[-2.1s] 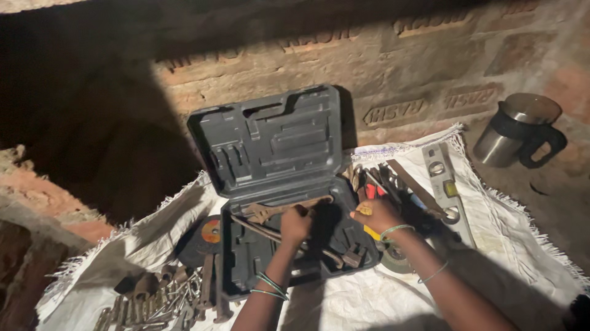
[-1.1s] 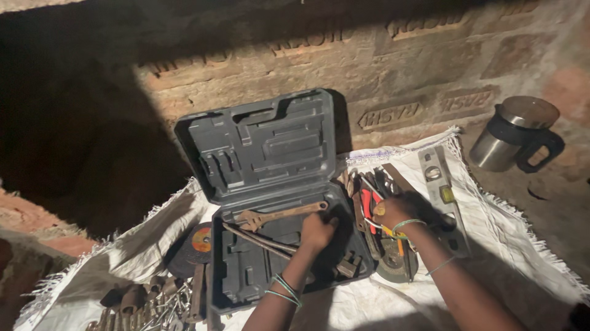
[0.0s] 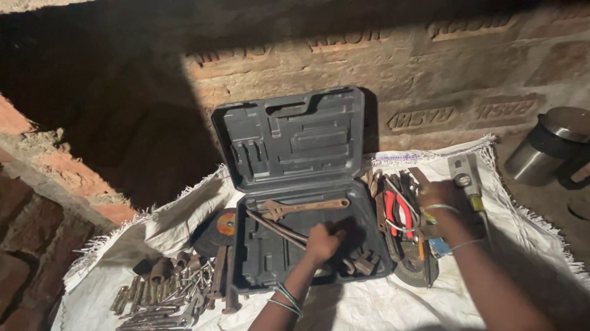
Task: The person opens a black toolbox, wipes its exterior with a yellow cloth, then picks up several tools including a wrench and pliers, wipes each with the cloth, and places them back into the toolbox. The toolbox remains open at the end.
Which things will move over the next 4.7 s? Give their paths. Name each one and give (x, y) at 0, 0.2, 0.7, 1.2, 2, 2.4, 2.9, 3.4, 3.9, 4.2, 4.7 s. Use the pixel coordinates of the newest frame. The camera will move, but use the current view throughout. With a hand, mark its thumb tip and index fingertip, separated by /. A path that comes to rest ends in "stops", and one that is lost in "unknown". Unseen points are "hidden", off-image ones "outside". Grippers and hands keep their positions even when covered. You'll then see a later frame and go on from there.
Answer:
rusty metal try square: (422, 182) (422, 182) (447, 203) (439, 203) (300, 203) (285, 206) (289, 224) (288, 232) (287, 212) (293, 223) (293, 231)
yellow cloth: (413, 221) (424, 220) (454, 217) (452, 199) (326, 216) (289, 226) (316, 179) (309, 191) (285, 228) (322, 170) (312, 189)
left hand: (344, 233)/(337, 229) (350, 236)/(341, 234) (367, 243)/(360, 240) (363, 242)/(355, 241) (274, 217)/(286, 209) (256, 228)/(271, 222) (253, 234)/(268, 226) (260, 234)/(275, 227) (252, 224)/(270, 218) (259, 224)/(275, 220) (263, 225)/(276, 230)
right hand: (416, 198)/(426, 188) (436, 204)/(448, 198) (431, 212)/(447, 202) (433, 198)/(439, 193) (313, 200)/(318, 203) (292, 221)/(281, 209) (323, 179)/(306, 167) (303, 199)/(301, 196) (288, 241)/(280, 231) (319, 170)/(314, 163) (316, 196)/(307, 191)

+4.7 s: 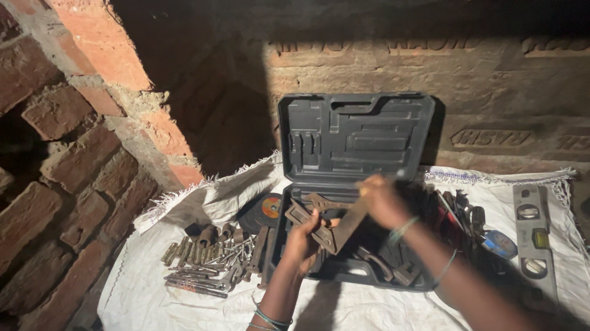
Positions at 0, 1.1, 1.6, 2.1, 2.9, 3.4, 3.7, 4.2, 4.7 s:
rusty metal try square: (352, 219) (347, 204) (347, 204) (343, 207) (359, 199) (335, 212) (342, 183) (352, 174) (347, 197)
yellow cloth: (365, 188) (376, 193) (368, 197) (357, 212) (408, 197) (345, 184) (327, 219) (350, 220) (339, 225)
left hand: (313, 211)/(325, 218) (325, 213)/(338, 220) (309, 209)/(339, 227) (327, 205)/(354, 223) (317, 202)/(345, 213) (312, 194)/(341, 193) (307, 198)/(335, 197) (302, 195)/(330, 197) (323, 201)/(326, 206)
right hand: (368, 196)/(360, 189) (363, 200)/(366, 192) (373, 182)/(369, 166) (358, 196)/(354, 185) (410, 181)/(414, 176) (346, 177)/(351, 169) (328, 227)/(326, 211) (358, 209)/(349, 207) (330, 224)/(323, 216)

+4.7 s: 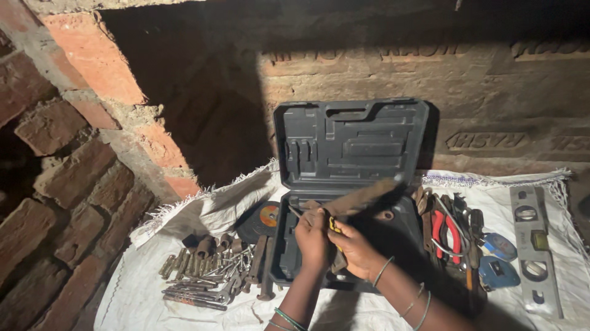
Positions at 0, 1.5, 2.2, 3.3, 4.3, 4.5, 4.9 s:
rusty metal try square: (343, 204) (327, 180) (370, 196) (356, 209) (361, 209) (359, 209) (364, 210)
yellow cloth: (336, 233) (350, 229) (426, 230) (393, 227) (390, 235) (394, 236) (442, 230)
left hand: (319, 209)/(322, 213) (325, 185)/(323, 181) (304, 201)/(293, 198) (312, 207)/(306, 211) (317, 209)/(311, 209) (316, 211)/(311, 209) (316, 226)/(310, 218)
right hand: (327, 232)/(320, 224) (335, 260)/(342, 210) (419, 230)/(406, 213) (393, 234)/(397, 221) (398, 237)/(399, 235) (393, 241)/(399, 235) (433, 229)/(441, 221)

